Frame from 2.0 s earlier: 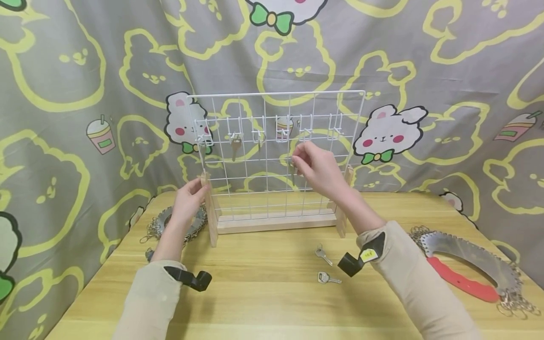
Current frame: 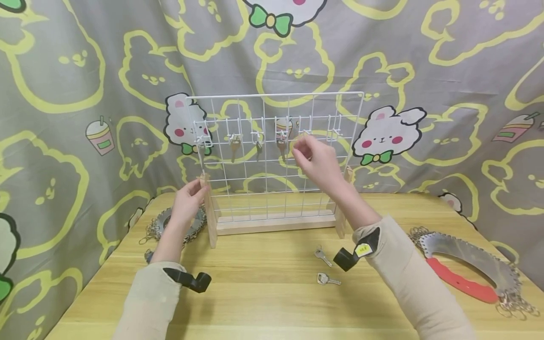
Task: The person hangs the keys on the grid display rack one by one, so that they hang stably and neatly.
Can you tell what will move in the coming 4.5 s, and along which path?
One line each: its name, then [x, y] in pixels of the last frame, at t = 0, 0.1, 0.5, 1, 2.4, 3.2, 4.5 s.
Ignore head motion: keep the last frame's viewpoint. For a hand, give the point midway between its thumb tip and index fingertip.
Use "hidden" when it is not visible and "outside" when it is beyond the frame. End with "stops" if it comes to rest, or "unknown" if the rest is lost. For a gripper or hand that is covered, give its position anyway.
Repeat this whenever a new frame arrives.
silver key: [321, 256] [321, 256] [321, 256] [321, 256] [324, 256] [321, 234] [326, 160]
right hand: [295, 150] [297, 157] [307, 189] [320, 223] [323, 248] [324, 230] [325, 152]

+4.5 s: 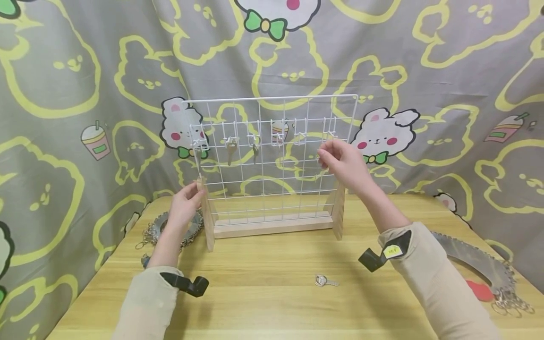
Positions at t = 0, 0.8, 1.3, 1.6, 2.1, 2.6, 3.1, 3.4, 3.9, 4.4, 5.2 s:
silver key: [321, 161] [312, 147] [306, 145] stops
silver key with broad head: [324, 281] [324, 281] [324, 281] [324, 281] [324, 281] [324, 281] [324, 281] [324, 281] [322, 281] [320, 277] [334, 246]
right hand: [320, 153] [311, 135] [312, 136] [311, 141] [316, 173] [323, 218] [324, 253] [325, 270] [324, 286] [324, 281] [336, 242]

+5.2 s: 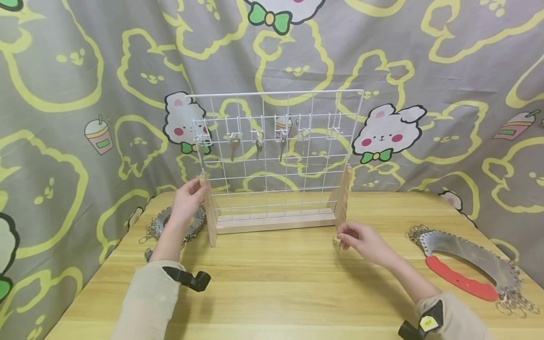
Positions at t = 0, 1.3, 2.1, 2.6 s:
silver key with broad head: [337, 244] [350, 167] [348, 147] [343, 146]
right hand: [339, 239] [352, 160] [346, 131] [344, 136]

